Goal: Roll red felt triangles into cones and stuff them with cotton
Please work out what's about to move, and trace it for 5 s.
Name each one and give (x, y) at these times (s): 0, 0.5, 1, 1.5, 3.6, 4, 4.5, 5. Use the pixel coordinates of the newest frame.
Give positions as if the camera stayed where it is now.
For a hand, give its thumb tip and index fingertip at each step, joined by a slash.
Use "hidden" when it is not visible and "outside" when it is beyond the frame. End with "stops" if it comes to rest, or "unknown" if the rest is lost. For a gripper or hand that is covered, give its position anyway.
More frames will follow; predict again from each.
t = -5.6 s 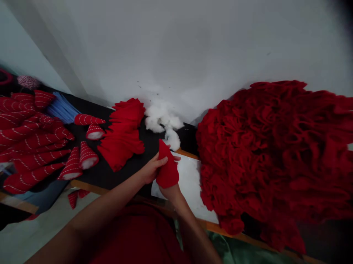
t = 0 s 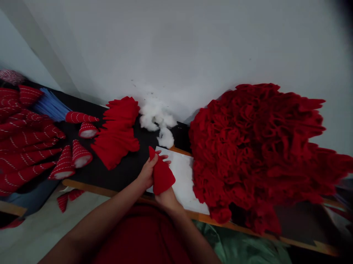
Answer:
red felt cone: (162, 173) (154, 164) (159, 162) (162, 162) (165, 161) (163, 156) (177, 151) (168, 151)
white cotton clump: (165, 138) (165, 138) (165, 138) (167, 139) (181, 167) (171, 164) (181, 163) (185, 155)
left hand: (158, 154)/(161, 152) (147, 153)/(153, 156) (157, 154)/(162, 157) (157, 165)/(148, 160) (162, 163)/(163, 162) (169, 162)/(170, 161) (180, 160)/(181, 159) (165, 145)/(170, 147)

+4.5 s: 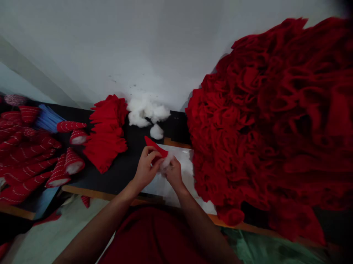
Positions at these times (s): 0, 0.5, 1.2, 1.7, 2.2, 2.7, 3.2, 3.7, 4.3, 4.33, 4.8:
red felt cone: (157, 149) (144, 151) (150, 147) (149, 149) (147, 151) (147, 153) (142, 148) (147, 155) stops
white cotton clump: (167, 161) (166, 153) (163, 151) (158, 158) (153, 165) (148, 174) (148, 163) (150, 176) (150, 178) (150, 178) (146, 172)
left hand: (159, 159)/(160, 157) (141, 144)/(149, 144) (148, 145)/(157, 144) (153, 157)/(159, 151) (147, 148)/(149, 136) (147, 149)/(150, 141) (142, 145)/(145, 143) (146, 157)/(152, 144) (145, 159)/(157, 143) (145, 157)/(157, 143) (139, 152)/(150, 142)
right hand: (163, 161)/(161, 161) (166, 157)/(171, 148) (153, 163)/(149, 150) (151, 169)/(143, 156) (149, 172)/(140, 162) (150, 172)/(144, 157) (153, 172)/(149, 157) (148, 176)/(142, 160) (149, 175)/(145, 155) (148, 176)/(144, 157) (149, 177)/(142, 160)

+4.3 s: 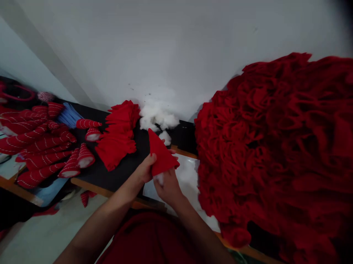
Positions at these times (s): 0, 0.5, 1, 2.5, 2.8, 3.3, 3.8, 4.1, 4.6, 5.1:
red felt cone: (161, 155) (161, 155) (152, 152) (155, 148) (157, 144) (157, 148) (159, 148) (161, 149) stops
white cotton clump: (160, 177) (157, 171) (153, 165) (169, 166) (179, 169) (189, 155) (167, 159) (170, 160) (169, 166) (163, 171)
left hand: (159, 156)/(169, 146) (153, 151)/(163, 145) (149, 144)/(155, 145) (167, 157)/(167, 156) (167, 151)/(164, 151) (148, 142)/(161, 144) (153, 145)/(166, 146) (157, 147)/(169, 149) (157, 149)/(168, 151) (156, 150)/(167, 152)
right hand: (157, 176)/(155, 157) (158, 177)/(154, 159) (160, 175)/(155, 163) (165, 168)/(165, 167) (175, 172)/(180, 172) (186, 166)/(187, 153) (172, 162)/(166, 155) (175, 160)/(174, 151) (173, 163)/(170, 156) (167, 167)/(157, 159)

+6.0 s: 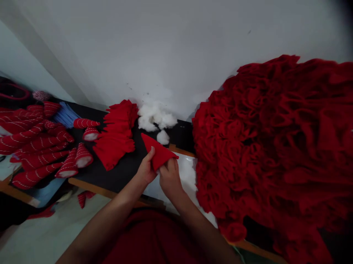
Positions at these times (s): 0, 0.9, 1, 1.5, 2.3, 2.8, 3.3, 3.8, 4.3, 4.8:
red felt cone: (159, 153) (161, 153) (161, 153) (163, 155) (153, 155) (156, 156) (150, 156) (152, 149) (169, 166) (166, 168)
white cotton clump: hidden hidden hidden hidden (157, 165) (153, 161) (151, 159) hidden hidden hidden
small white cotton ball: (163, 137) (163, 137) (163, 137) (163, 137) (163, 137) (163, 137) (163, 137) (165, 139) (181, 163) (183, 169)
left hand: (154, 146)/(162, 147) (154, 148)/(164, 150) (151, 147)/(162, 150) (155, 149)/(162, 150) (150, 145)/(155, 147) (149, 147)/(157, 148) (138, 145)/(148, 145) (151, 152)/(151, 140) (166, 169)/(171, 158) (166, 171)/(170, 163)
right hand: (161, 166)/(155, 157) (163, 167)/(157, 157) (164, 168)/(157, 158) (162, 170)/(158, 158) (159, 175)/(157, 162) (156, 171)/(151, 167) (170, 152)/(170, 145) (168, 146)/(164, 144) (184, 171)/(179, 169) (176, 161)/(172, 156)

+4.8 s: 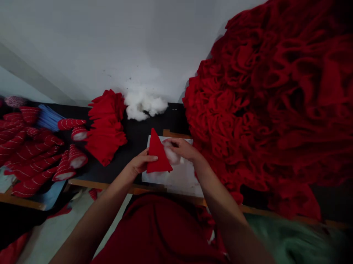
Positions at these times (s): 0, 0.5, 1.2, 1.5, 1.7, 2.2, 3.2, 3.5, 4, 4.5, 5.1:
red felt cone: (157, 155) (160, 151) (147, 141) (148, 143) (150, 144) (159, 140) (160, 145) (159, 145) (163, 148) (162, 150) (158, 149)
white cotton clump: hidden hidden (151, 149) (154, 156) (153, 159) (157, 152) (160, 158) (161, 151) (163, 153) (162, 153) (158, 148)
small white cotton ball: (172, 154) (172, 151) (171, 146) hidden hidden hidden hidden hidden hidden hidden hidden
left hand: (156, 159)/(160, 150) (159, 158)/(164, 146) (139, 136)/(147, 131) (145, 140)/(152, 132) (147, 143)/(155, 135) (157, 153)/(153, 143) (156, 154)/(155, 147) (152, 149)/(153, 146) (155, 153)/(152, 149) (156, 156)/(154, 151) (151, 150)/(152, 144)
right hand: (167, 147)/(163, 143) (167, 139)/(163, 139) (175, 145)/(176, 141) (167, 149)/(161, 147) (166, 150)/(163, 142) (169, 150)/(166, 148) (168, 150)/(166, 145) (162, 152)/(166, 138) (170, 151)/(169, 144) (169, 151)/(168, 145) (160, 154)/(162, 141)

